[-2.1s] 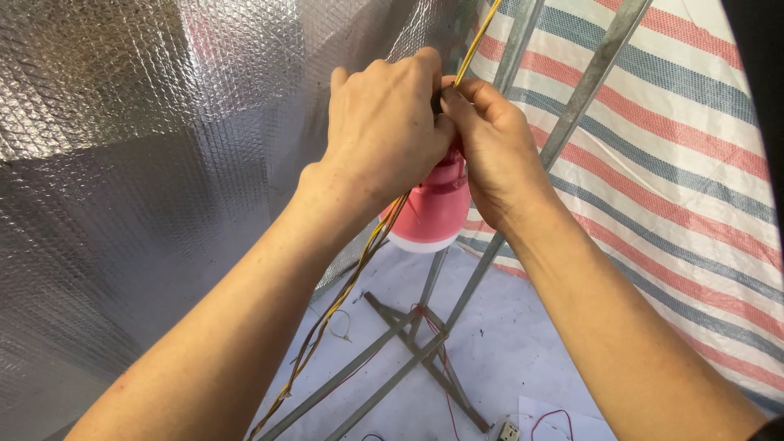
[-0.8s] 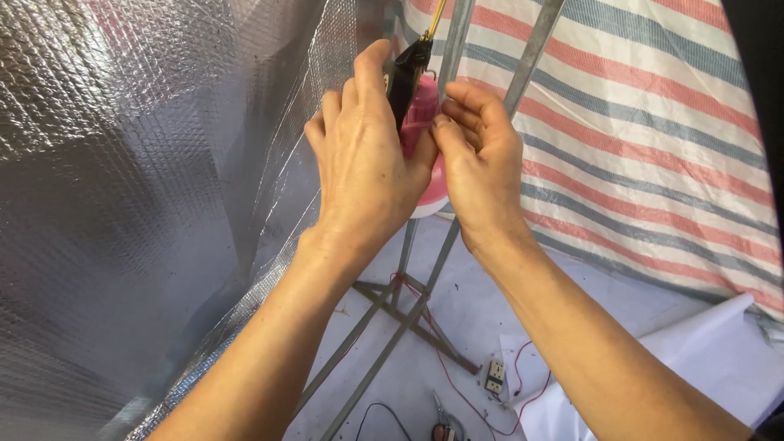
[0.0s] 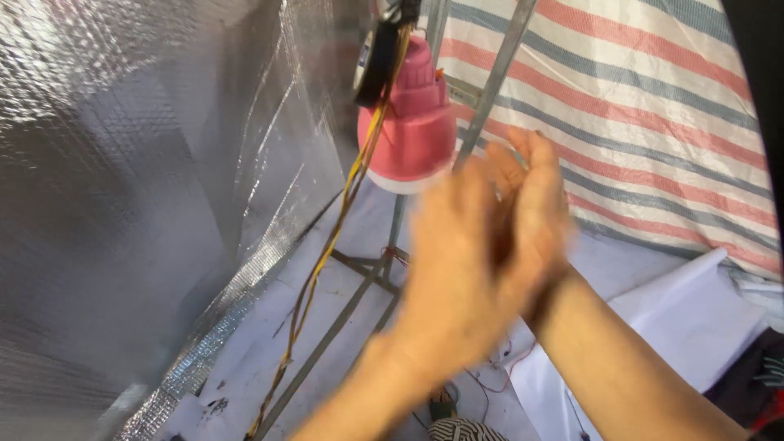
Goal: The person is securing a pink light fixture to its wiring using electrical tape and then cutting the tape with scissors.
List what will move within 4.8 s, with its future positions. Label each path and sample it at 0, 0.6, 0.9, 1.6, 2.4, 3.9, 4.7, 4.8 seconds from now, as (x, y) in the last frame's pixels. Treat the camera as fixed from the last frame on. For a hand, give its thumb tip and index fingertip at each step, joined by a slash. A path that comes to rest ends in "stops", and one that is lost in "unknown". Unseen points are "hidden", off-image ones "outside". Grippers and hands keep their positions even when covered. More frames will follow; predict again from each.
left hand: (546, 225)/(482, 131) (657, 379)/(605, 290) (491, 298)/(453, 268) (525, 374)/(518, 369) outside outside (412, 372)/(405, 368) (401, 355)/(395, 352)
right hand: (524, 135)/(499, 126) (516, 282)/(462, 271) (531, 299)/(457, 296) (536, 409)/(534, 398) outside outside (465, 423)/(462, 416) (459, 423)/(456, 419)

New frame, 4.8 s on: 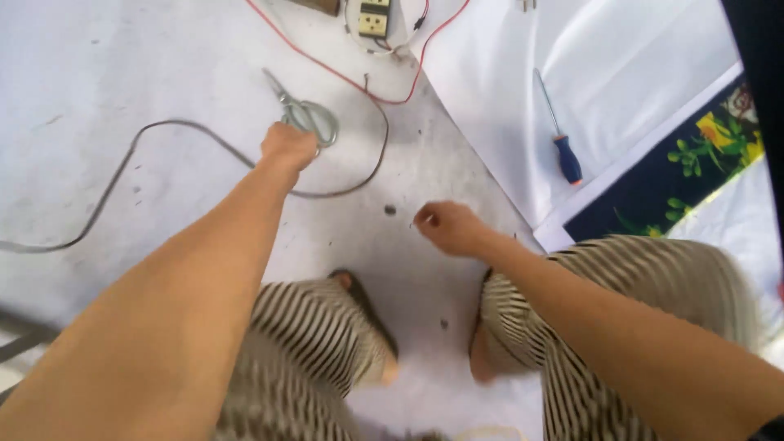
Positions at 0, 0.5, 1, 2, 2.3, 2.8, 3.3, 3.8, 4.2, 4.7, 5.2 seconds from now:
silver metal scissors: (301, 113) (301, 113) (289, 130) hidden hidden hidden hidden hidden hidden hidden hidden
left hand: (313, 142)/(306, 142) (334, 174)/(308, 166) (317, 177)/(313, 165) (368, 195)/(381, 161) unknown
right hand: (423, 224)/(421, 218) (384, 206)/(382, 204) (386, 208)/(386, 205) (415, 107)/(361, 160) unknown

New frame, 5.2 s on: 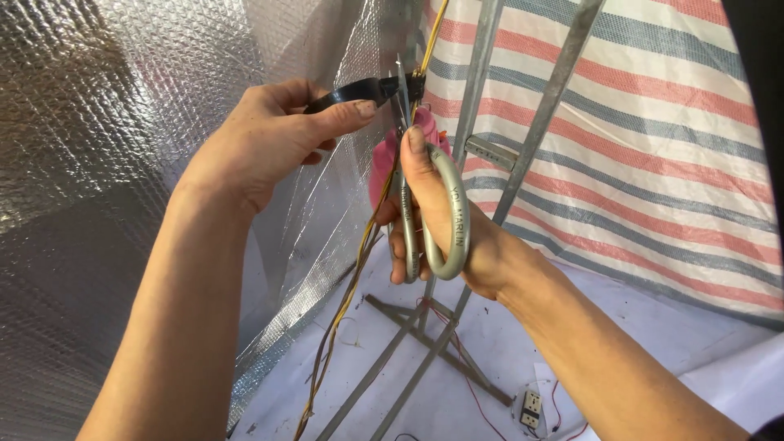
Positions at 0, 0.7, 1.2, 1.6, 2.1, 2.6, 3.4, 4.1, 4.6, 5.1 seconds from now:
silver metal scissors: (425, 184) (428, 183) (462, 178) (597, 153) (620, 222) (626, 235) (588, 229) (582, 228) (581, 239) (589, 284)
black electrical tape roll: (343, 98) (345, 100) (337, 104) (483, 148) (534, 198) (549, 207) (510, 206) (505, 208) (509, 218) (523, 253)
yellow and brown twisted wire: (365, 245) (365, 245) (365, 245) (365, 245) (365, 245) (379, 211) (471, 30) (468, 32) (381, 221) (362, 215)
left hand: (362, 112)/(343, 125) (364, 116)/(343, 130) (355, 122)/(337, 133) (508, 196)/(467, 169) (371, 49)/(385, 54) (393, 74)/(398, 73) (452, 101)/(437, 90) (444, 116)/(443, 95) (434, 103)/(434, 89) (420, 94)/(413, 74)
right hand: (424, 129)/(382, 221) (410, 145)/(400, 214) (443, 165)/(422, 212) (521, 145)/(489, 144) (553, 211)/(536, 200) (572, 216)/(556, 206) (532, 212)/(518, 208) (528, 211)/(519, 212) (528, 220)/(520, 220) (542, 260)/(531, 257)

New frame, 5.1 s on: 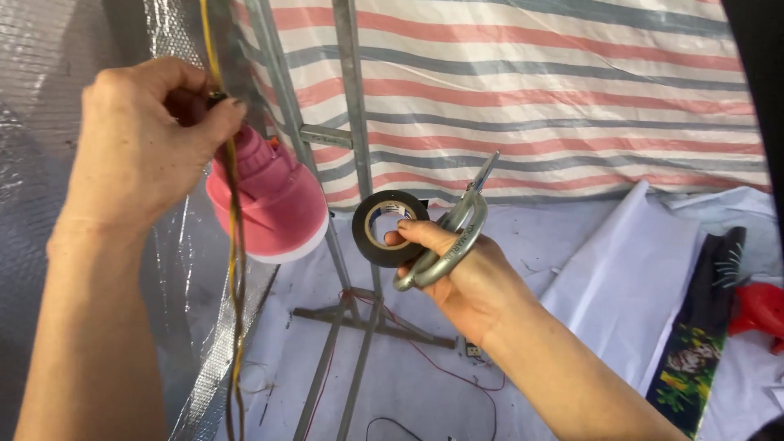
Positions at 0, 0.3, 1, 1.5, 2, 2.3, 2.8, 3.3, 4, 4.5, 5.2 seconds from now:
silver metal scissors: (453, 233) (456, 233) (485, 223) (699, 181) (456, 300) (455, 331) outside outside outside outside outside
black electrical tape roll: (391, 228) (393, 228) (422, 217) (646, 145) (419, 332) (404, 348) outside outside outside outside outside
yellow and brown twisted wire: (235, 251) (229, 251) (225, 251) (200, 250) (215, 288) stops
left hand: (227, 113)/(210, 94) (220, 107)/(202, 88) (213, 99)/(213, 96) (206, 109)/(196, 93) (441, 264)/(404, 237) (459, 381)/(399, 297) outside outside outside outside outside/(649, 437)
right hand: (407, 229)/(402, 228) (407, 231)/(402, 229) (440, 217)/(436, 211) (671, 142)/(676, 139) (425, 301)/(420, 310) (421, 320)/(403, 339) outside outside outside outside outside

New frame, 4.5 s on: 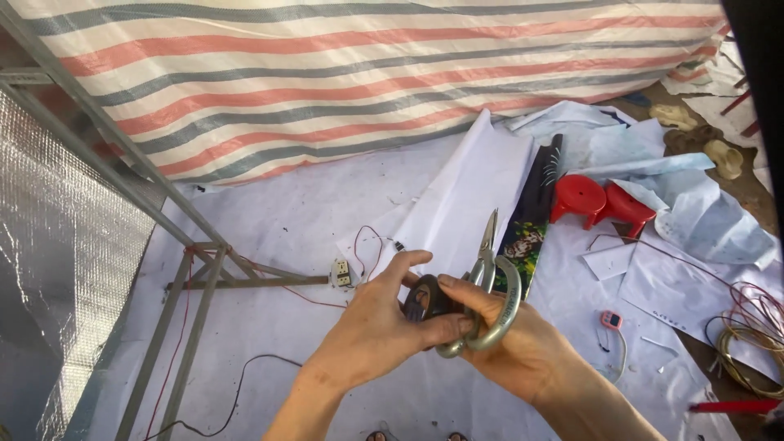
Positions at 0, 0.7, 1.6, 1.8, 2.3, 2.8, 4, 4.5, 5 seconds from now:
silver metal scissors: (485, 292) (415, 301) (672, 425) outside hidden hidden (383, 378) (263, 265) (324, 110)
black electrical tape roll: (428, 301) (380, 304) (619, 407) (701, 437) hidden hidden hidden hidden hidden
left hand: (466, 332)/(424, 261) (380, 252)/(379, 270) (499, 318)/(494, 307) (534, 354)/(530, 350) (549, 336)/(549, 333) (618, 371)/(606, 370) (412, 404)/(377, 340) (263, 243)/(275, 239) (160, 161)/(183, 187)
right hand: (450, 286)/(437, 291) (385, 326)/(392, 314) (640, 412)/(635, 410) (717, 436)/(708, 436) unknown

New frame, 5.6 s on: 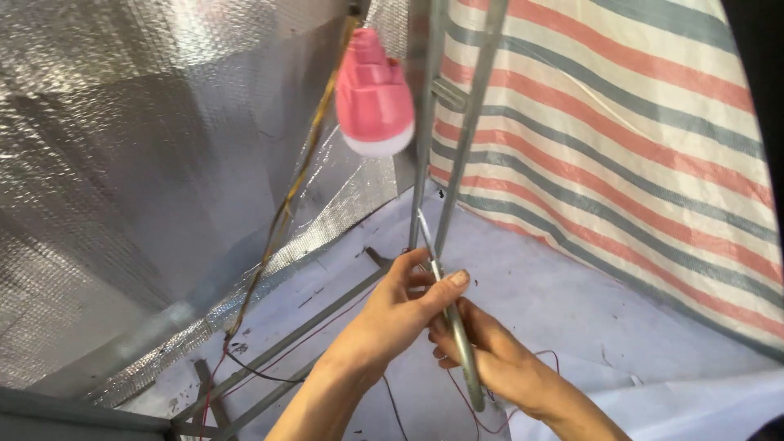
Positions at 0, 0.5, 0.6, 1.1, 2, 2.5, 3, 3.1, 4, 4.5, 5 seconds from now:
silver metal scissors: (453, 318) (456, 289) (457, 289) (462, 273) (462, 261) (449, 166) (449, 133) (452, 128) (452, 163) (455, 178) (428, 228)
yellow and brown twisted wire: (300, 178) (341, 107) (334, 97) (335, 102) (377, 15) (322, 137) (318, 145) (319, 145) (320, 146) (318, 163) (321, 170)
left hand: (457, 276)/(428, 260) (349, 152)/(336, 135) (345, 139)/(329, 118) (349, 136)/(332, 111) (389, 16)/(371, 8) (379, 17)/(373, 7) (378, 23)/(373, 21) (379, 25)/(373, 22) (332, 103)/(314, 64) (319, 192)/(327, 196) (299, 233)/(304, 231)
right hand: (450, 319)/(434, 317) (442, 273)/(422, 297) (441, 274)/(421, 297) (447, 257)/(425, 276) (445, 245)/(426, 263) (432, 164)/(423, 174) (435, 128)/(424, 147) (436, 123)/(426, 143) (446, 130)/(441, 155) (450, 149)/(446, 180) (421, 199)/(411, 230)

